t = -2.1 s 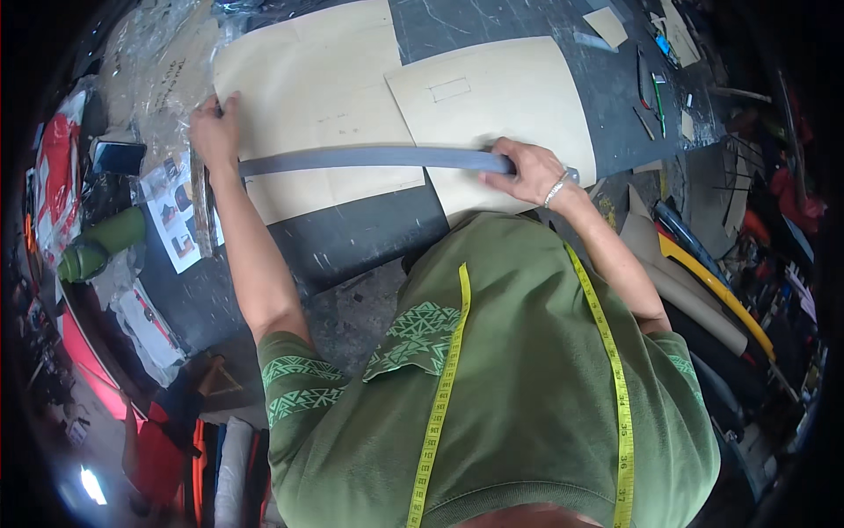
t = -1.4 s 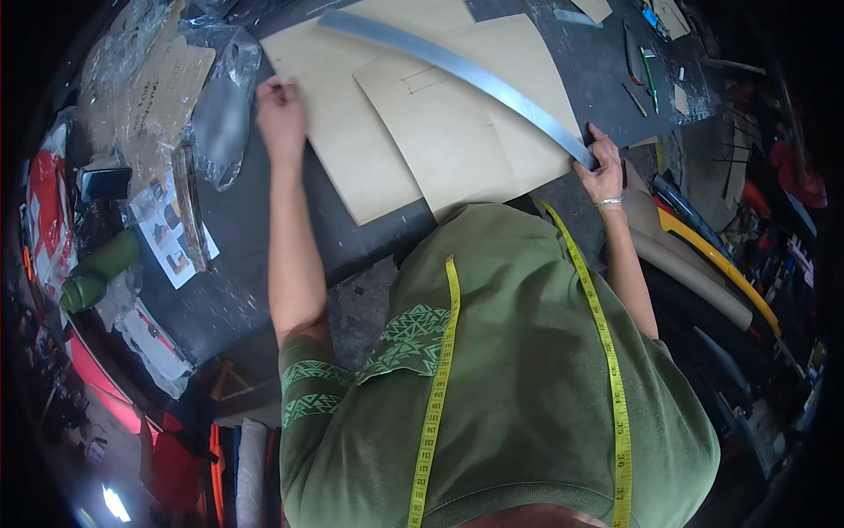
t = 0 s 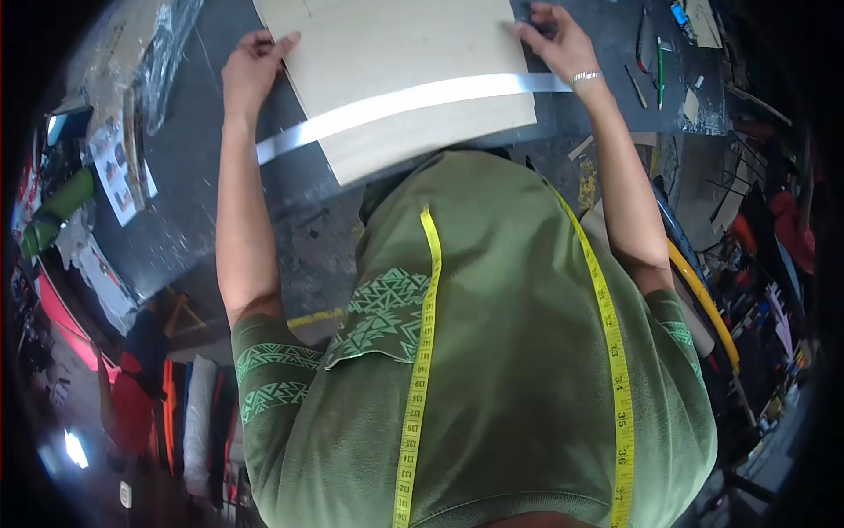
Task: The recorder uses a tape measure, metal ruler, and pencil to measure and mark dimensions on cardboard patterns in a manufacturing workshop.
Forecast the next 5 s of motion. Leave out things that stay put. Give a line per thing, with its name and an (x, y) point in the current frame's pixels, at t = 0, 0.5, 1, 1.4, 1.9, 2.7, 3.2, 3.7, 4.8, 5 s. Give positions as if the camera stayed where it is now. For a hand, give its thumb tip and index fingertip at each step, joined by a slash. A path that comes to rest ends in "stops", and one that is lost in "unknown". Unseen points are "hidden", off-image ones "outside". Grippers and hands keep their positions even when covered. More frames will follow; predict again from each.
cardboard sheet with drawn rectangle: (402, 59) (405, 78) (413, 72) (414, 73) (414, 74) (409, 87) (405, 86) (396, 52) (393, 38) (398, 28)
left hand: (300, 36)/(283, 41) (282, 54)/(270, 61) (280, 57)/(271, 65) (280, 59)/(269, 68) (282, 60)/(274, 68) (288, 56)/(280, 69) (291, 56)/(283, 68) (296, 64)/(288, 70) (336, 50)/(329, 28) (337, 45)/(331, 20)
right hand: (522, 30)/(536, 11) (510, 39)/(518, 33) (509, 40)/(517, 28) (508, 41)/(515, 28) (511, 43)/(518, 30) (519, 45)/(523, 23) (518, 43)/(522, 21) (518, 51)/(511, 20) (500, 24)/(498, 7) outside

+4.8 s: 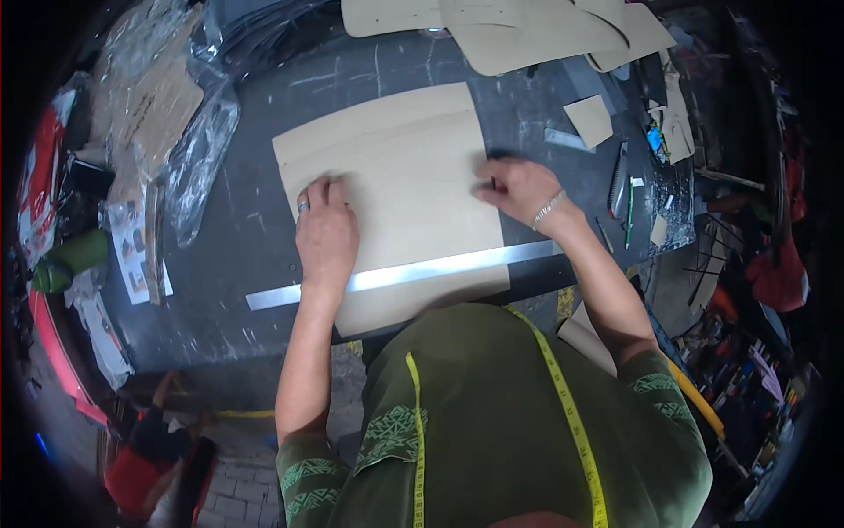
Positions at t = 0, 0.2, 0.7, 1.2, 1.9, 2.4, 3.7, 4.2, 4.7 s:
rounded cardboard flap pattern: (429, 11) (429, 11) (415, 13) (408, 40) (357, 117) (357, 124) (366, 159) stops
left hand: (345, 207)/(340, 182) (346, 201)/(343, 173) (348, 200)/(331, 174) (338, 184)/(323, 171) (357, 191)/(355, 150) (363, 182)/(356, 144) (377, 183)/(363, 165) (342, 194)/(338, 185) (282, 202)/(271, 181)
right hand: (489, 190)/(490, 169) (492, 93)/(485, 70) (449, 31)/(422, 10) (388, 17)/(371, 7) (347, 92)/(336, 83) (345, 96)/(340, 90) (392, 168)/(362, 166) (398, 156)/(365, 158) (397, 159)/(371, 164)

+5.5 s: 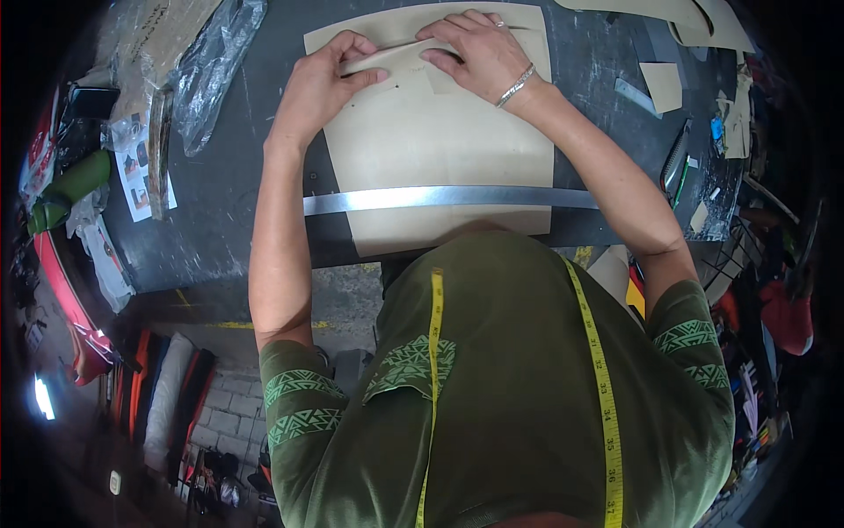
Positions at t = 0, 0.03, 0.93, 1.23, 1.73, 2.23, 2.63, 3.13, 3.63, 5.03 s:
left hand: (387, 71)/(374, 52) (388, 69)/(375, 50) (402, 78)/(393, 60) (388, 61)/(373, 52) (369, 53)/(339, 57) (369, 42)/(329, 38) (370, 49)/(332, 44) (379, 49)/(345, 51) (375, 44)/(342, 47) (374, 56)/(348, 58)
right hand: (438, 52)/(425, 31) (438, 52)/(427, 32) (428, 59)/(431, 50) (429, 44)/(436, 43) (427, 39)/(435, 32) (432, 35)/(436, 23) (430, 32)/(431, 20) (433, 28)/(440, 19) (432, 33)/(439, 23) (432, 39)/(440, 29)

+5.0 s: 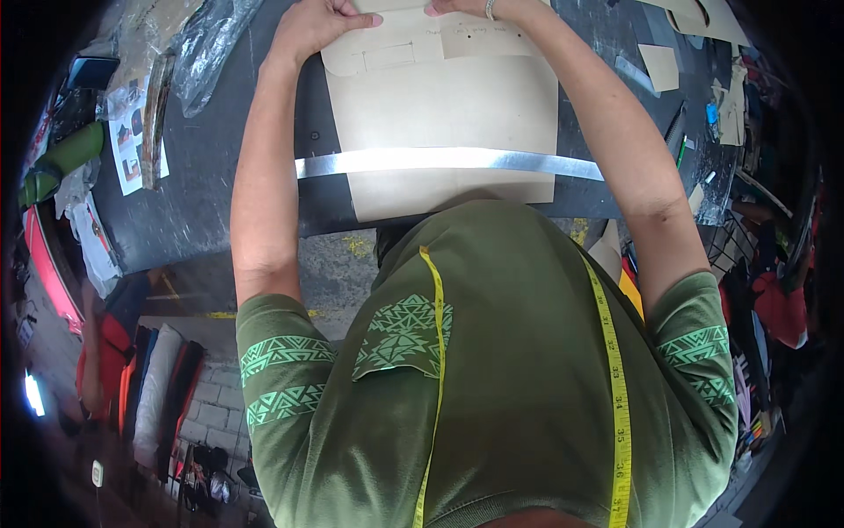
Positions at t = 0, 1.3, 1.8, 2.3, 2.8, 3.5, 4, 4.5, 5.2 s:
rounded cardboard flap pattern: (439, 38) (441, 33) (440, 31) (439, 36) (455, 31) (447, 35) (449, 41) (446, 46) outside
left hand: (381, 23)/(354, 25) (372, 15)/outside (357, 19)/outside (367, 48)/(338, 13) (379, 38)/(357, 2) (347, 19)/(356, 5) (363, 52)/(356, 17) (356, 53)/(346, 15) outside
right hand: (438, 12)/(445, 4) (437, 7)/outside (438, 4)/outside (438, 6)/outside outside (447, 9)/outside (451, 16)/(456, 4) (439, 16)/(455, 11) outside

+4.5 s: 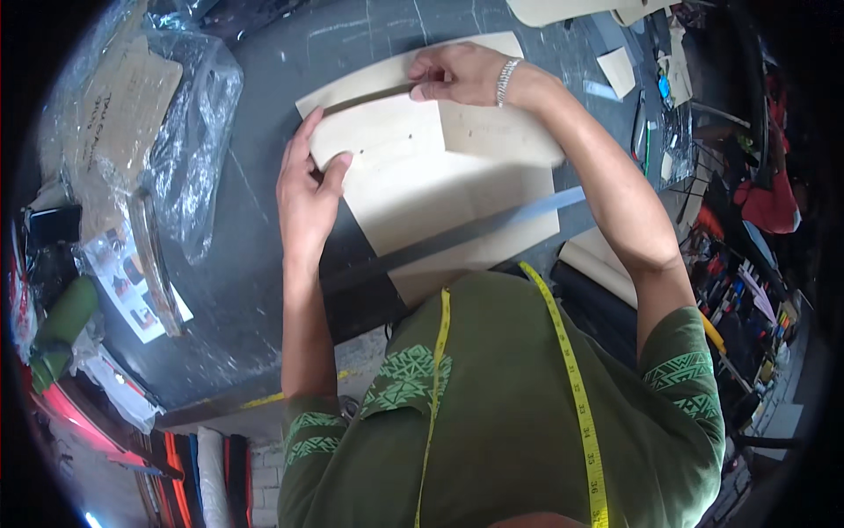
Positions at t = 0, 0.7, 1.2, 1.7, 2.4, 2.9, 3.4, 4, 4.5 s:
long metal ruler: (455, 238) (455, 238) (455, 238) (455, 238) (455, 238) (488, 216) (494, 224) (520, 206) (483, 179)
cardboard sheet with drawn rectangle: (435, 182) (435, 182) (441, 158) (438, 147) (424, 149) (414, 147) (422, 147) (403, 139) (430, 161)
rounded cardboard flap pattern: (435, 125) (409, 13) (563, 10) hidden hidden hidden hidden hidden hidden
green pencil: (648, 148) (648, 148) (648, 148) (648, 148) (635, 126) (572, 177) (552, 214) (610, 250) (591, 177)
left hand: (352, 157)/(326, 116) (288, 33)/(254, 19) (395, 85)/(394, 64) (436, 194)/(435, 162) (389, 107)/(360, 62) (392, 118)/(359, 70) (395, 98)/(360, 67) (304, 133)/(261, 120) (357, 199)/(308, 194)
right hand: (417, 94)/(425, 79) (469, 13)/(490, 15) outside (630, 153)/(625, 143) (634, 138)/(639, 128) (557, 188)/(561, 162) (535, 208)/(540, 197) (592, 239)/(593, 245) (575, 163)/(573, 154)

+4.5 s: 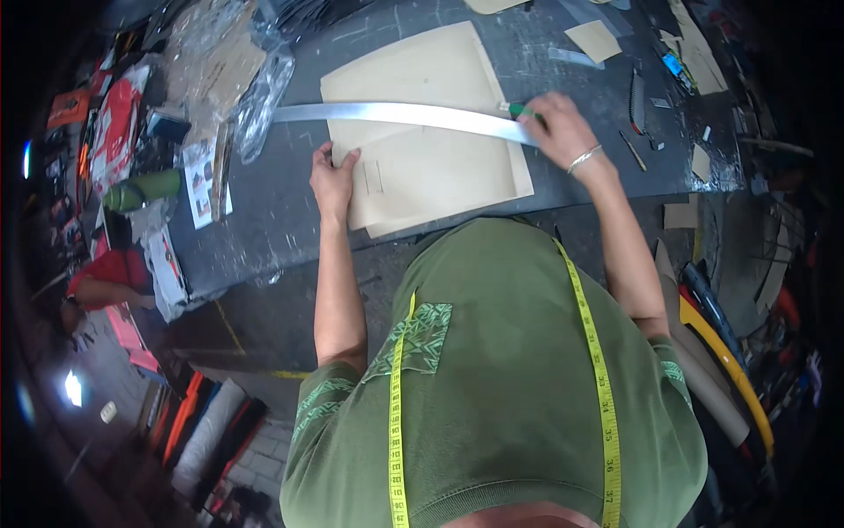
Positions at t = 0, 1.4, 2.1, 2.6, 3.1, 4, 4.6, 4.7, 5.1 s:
long metal ruler: (415, 115) (495, 143) stops
cardboard sheet with drawn rectangle: (425, 132) (344, 199) stops
green pencil: (527, 112) (627, 177) (395, 230) (422, 211) (449, 168) (624, 220) (401, 224) (402, 218) (390, 215)
yellow tape measure: hidden (437, 224) (384, 247) (466, 410) (468, 435) (435, 228) (393, 249) (381, 252) (443, 288)
left hand: (360, 151)/(332, 146) (398, 246)/(403, 238) (371, 229)/(373, 223) (372, 245)/(376, 234) (454, 378)/(501, 378) (319, 240)/(324, 242) (364, 223)/(364, 214) (352, 213)/(350, 205) (393, 250)/(386, 221)
right hand: (530, 114)/(538, 112) (629, 144)/(605, 126) (389, 217)/(384, 207) (409, 207)/(407, 183) (379, 119)/(386, 79) (651, 206)/(610, 195) (380, 226)/(382, 212) (384, 210)/(386, 201) (384, 198)/(382, 192)

